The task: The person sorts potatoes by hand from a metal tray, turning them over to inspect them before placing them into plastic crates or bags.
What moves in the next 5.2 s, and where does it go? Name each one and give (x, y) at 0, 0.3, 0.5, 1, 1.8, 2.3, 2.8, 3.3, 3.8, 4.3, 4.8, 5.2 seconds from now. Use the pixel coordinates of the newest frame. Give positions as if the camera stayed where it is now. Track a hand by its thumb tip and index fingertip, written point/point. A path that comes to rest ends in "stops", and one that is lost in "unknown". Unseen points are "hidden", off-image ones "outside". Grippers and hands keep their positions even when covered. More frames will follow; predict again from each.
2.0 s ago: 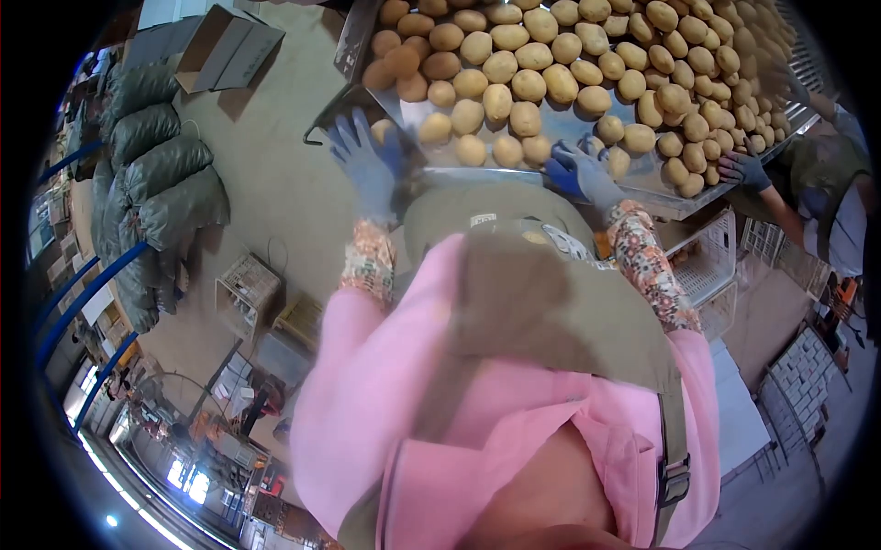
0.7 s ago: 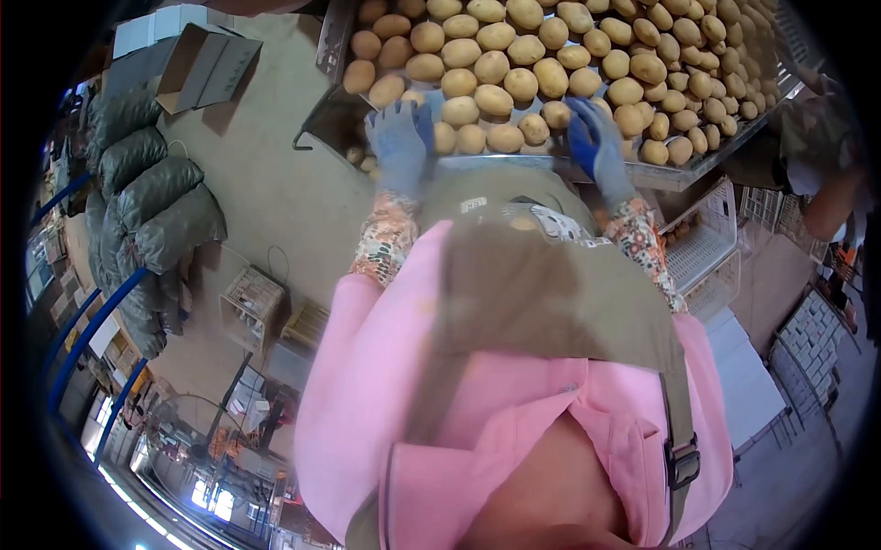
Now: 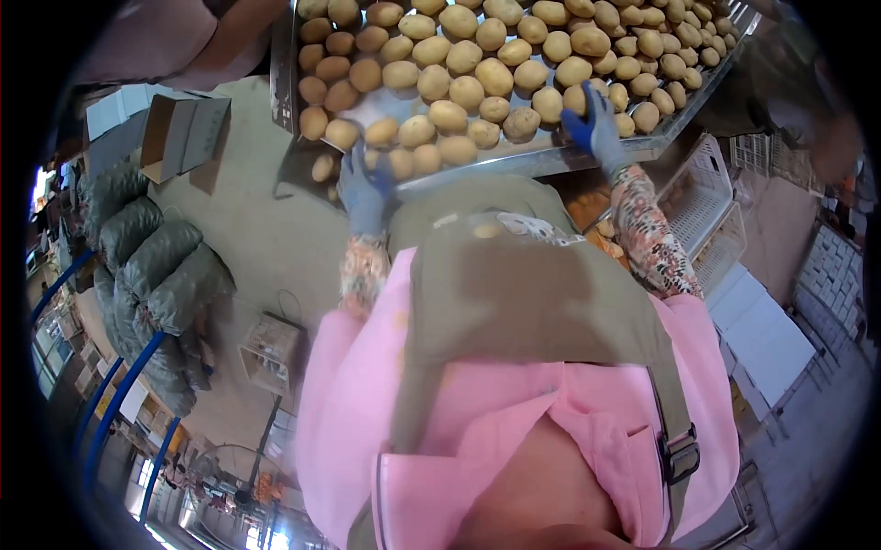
oval tan potato: hidden hidden hidden (410, 132) (377, 147) (392, 111) (404, 126) (374, 144) hidden hidden hidden hidden
small round potato: hidden hidden hidden hidden hidden (510, 136) (510, 136) (510, 136) (510, 136) (510, 136) (594, 143) hidden
left hand: (386, 156)/(359, 140) (418, 158)/(389, 131) (430, 165)/(407, 130) (387, 144)/(361, 118) (390, 153)/(365, 139) (369, 119)/(398, 111) (406, 126)/(430, 119) (368, 144)/(365, 135) (395, 153)/(367, 137) (393, 112)/(363, 93) (388, 170)/(358, 148) (369, 109)/(334, 87)
right hand: (566, 105)/(582, 80) (450, 151)/(444, 128) (465, 156)/(451, 136) (516, 146)/(515, 117) (542, 137)/(549, 110) (467, 149)/(459, 124) (453, 157)/(443, 149) (544, 120)/(555, 91) (426, 177)/(422, 157) (435, 128)/(426, 99) (574, 153)/(584, 136) (586, 124)/(598, 106)

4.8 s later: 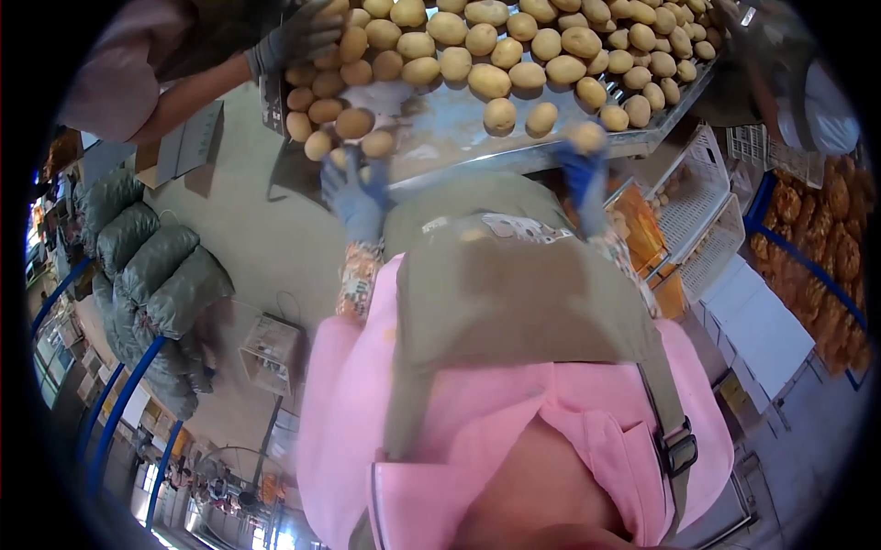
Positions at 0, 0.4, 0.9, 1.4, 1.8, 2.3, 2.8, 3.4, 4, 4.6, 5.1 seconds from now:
oval yellow potato: hidden hidden (509, 58) (519, 100) (543, 106) (558, 122) (573, 128) (540, 118) hidden hidden hidden
oval pale potato: hidden hidden hidden hidden hidden hidden hidden hidden (524, 105) (524, 118) (558, 84)
left hand: (380, 169)/(349, 147) (359, 108)/(323, 87) (373, 182)/(346, 162) (452, 102)/(428, 72) (443, 157)/(424, 122) (418, 158)/(397, 128) (370, 158)/(338, 141) (438, 132)/(415, 99) (357, 132)/(327, 121) (448, 139)/(443, 105) (383, 178)/(351, 160)
right hand: (567, 147)/(577, 130) (578, 118)/(590, 99) (506, 72)/(512, 47) (498, 114)/(525, 84) (512, 116)/(555, 92) (580, 107)/(531, 131) (600, 119)/(557, 130) (515, 130)/(516, 109) (466, 132)/(464, 112) (497, 141)/(502, 110) (535, 117)/(536, 95)

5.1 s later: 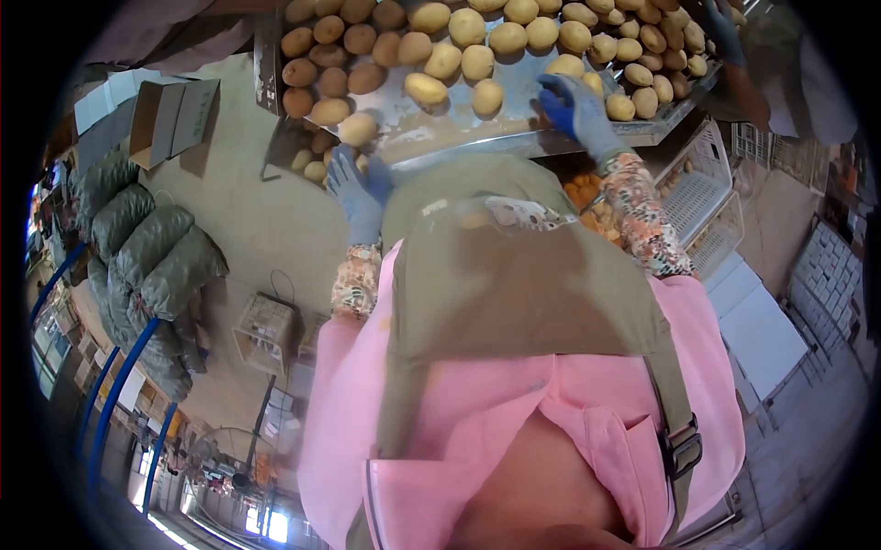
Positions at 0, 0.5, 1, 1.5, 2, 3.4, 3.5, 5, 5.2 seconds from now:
oval yellow potato: (486, 98) (489, 93) (490, 124) (478, 124) (487, 120) hidden hidden hidden hidden
left hand: (379, 158)/(346, 140) (460, 86)/(443, 59) (487, 135)/(478, 96) (435, 86)/(473, 79) (500, 132)/(481, 93) (346, 51)/(315, 36) (347, 51)/(317, 35) (387, 109)/(353, 97) (379, 174)/(353, 171)
right hand: (539, 102)/(541, 79) (485, 99)/(477, 87) (502, 95)/(466, 125) (471, 153)/(469, 103) (477, 149)/(494, 104) (466, 136)/(459, 101) (482, 130)/(472, 97) (416, 162)/(402, 145) (460, 150)/(448, 142)

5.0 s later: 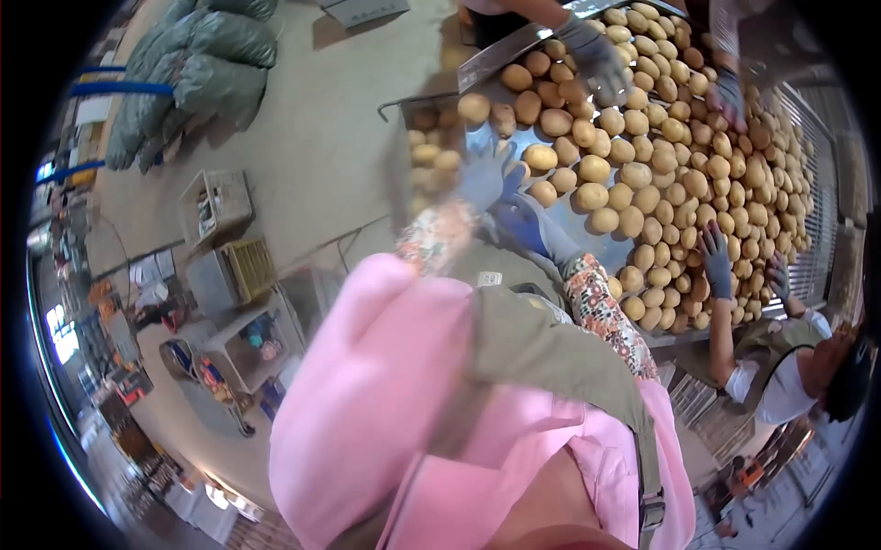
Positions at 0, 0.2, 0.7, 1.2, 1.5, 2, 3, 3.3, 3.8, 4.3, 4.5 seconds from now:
green woven sack on wire stand: (314, 300) (314, 300) (314, 300) (314, 300) (314, 300) (314, 300) (314, 300) (314, 300) (327, 311) (367, 238) (400, 202)
left hand: (518, 172)/(508, 140) (472, 202)/(457, 181) (397, 327)/(392, 321) (380, 336)/(379, 328) (358, 361)/(357, 355) (364, 358)/(361, 352) (386, 382)/(384, 377) unknown
right hand: (505, 222)/(503, 202) (535, 244)/(529, 231) (519, 182)/(512, 157) (497, 187)/(503, 166) (479, 165)/(485, 140) (462, 154)/(458, 120) (465, 148)/(456, 117) (472, 148)/(458, 115) (468, 147)/(456, 119) stops

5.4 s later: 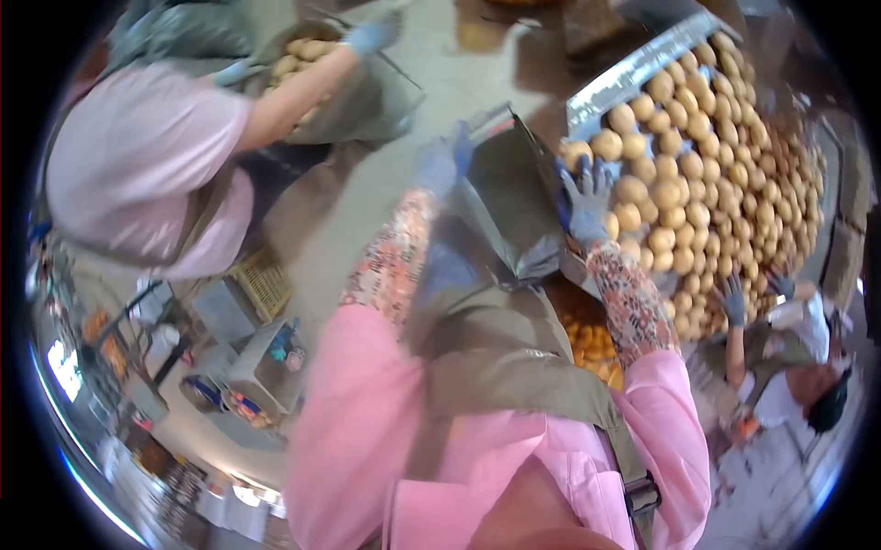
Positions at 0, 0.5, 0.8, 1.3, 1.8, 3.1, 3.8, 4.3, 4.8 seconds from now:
green woven sack on wire stand: (507, 195) (526, 191) (522, 199) (511, 198) (493, 186) (533, 194) (525, 164) stops
left hand: (467, 147)/(460, 126) (506, 127)/(507, 110) (513, 127)/(517, 107) (521, 278)/(519, 253) (503, 266)/(501, 257) (543, 171)/(513, 144) (528, 193)/(517, 187) (591, 175)/(581, 152) (511, 209)/(495, 199)
right hand: (561, 195)/(558, 169) (560, 196)/(557, 164) (560, 192)/(557, 162) (587, 240)/(590, 218) (654, 315)/(659, 301) (653, 284)/(666, 268) (664, 265)/(674, 244) (666, 265)/(670, 245) (661, 275)/(655, 254)

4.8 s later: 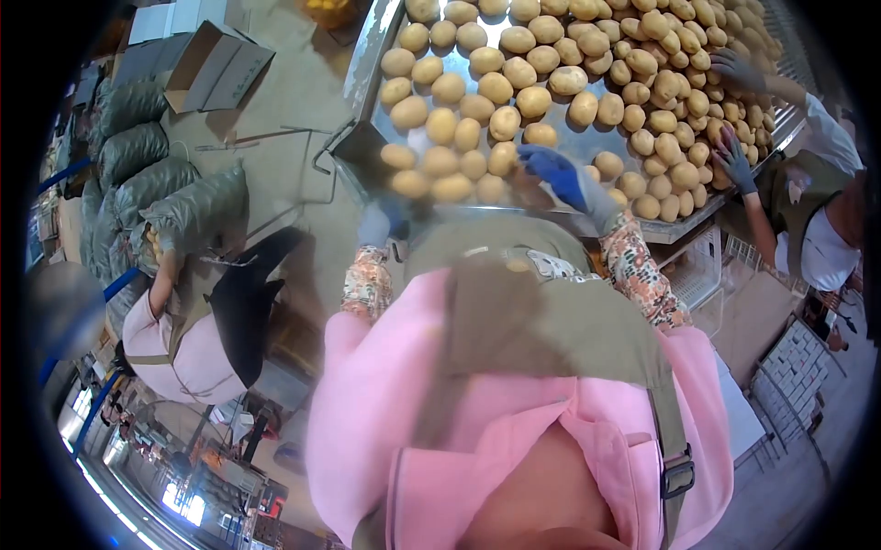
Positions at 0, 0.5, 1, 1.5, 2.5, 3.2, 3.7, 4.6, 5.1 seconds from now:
oval tan potato: hidden hidden (470, 78) (486, 122) (484, 133) hidden hidden hidden hidden
round pale potato: hidden hidden hidden (530, 140) (576, 143) (603, 142) (606, 161) (641, 254) hidden
large tan potato: hidden hidden hidden hidden hidden hidden (559, 106) (549, 158) (583, 167)
round tan potato: hidden hidden hidden hidden hidden hidden (548, 148) (534, 201) (564, 201)
left hand: (390, 198)/(382, 196) (462, 52)/(454, 22) (488, 86)/(473, 66) (529, 142)/(526, 114) (495, 118)/(495, 94) (546, 62)/(542, 54) (562, 109)/(560, 85) (521, 122)/(585, 155) (576, 147)/(595, 166)
right hand: (536, 170)/(529, 152) (564, 174)/(560, 160) (541, 135)/(550, 105) (532, 158)/(526, 119) (567, 144)/(582, 123) (580, 159)/(595, 136) (603, 172)/(611, 140) (624, 252)/(645, 245) (587, 213)/(603, 176)

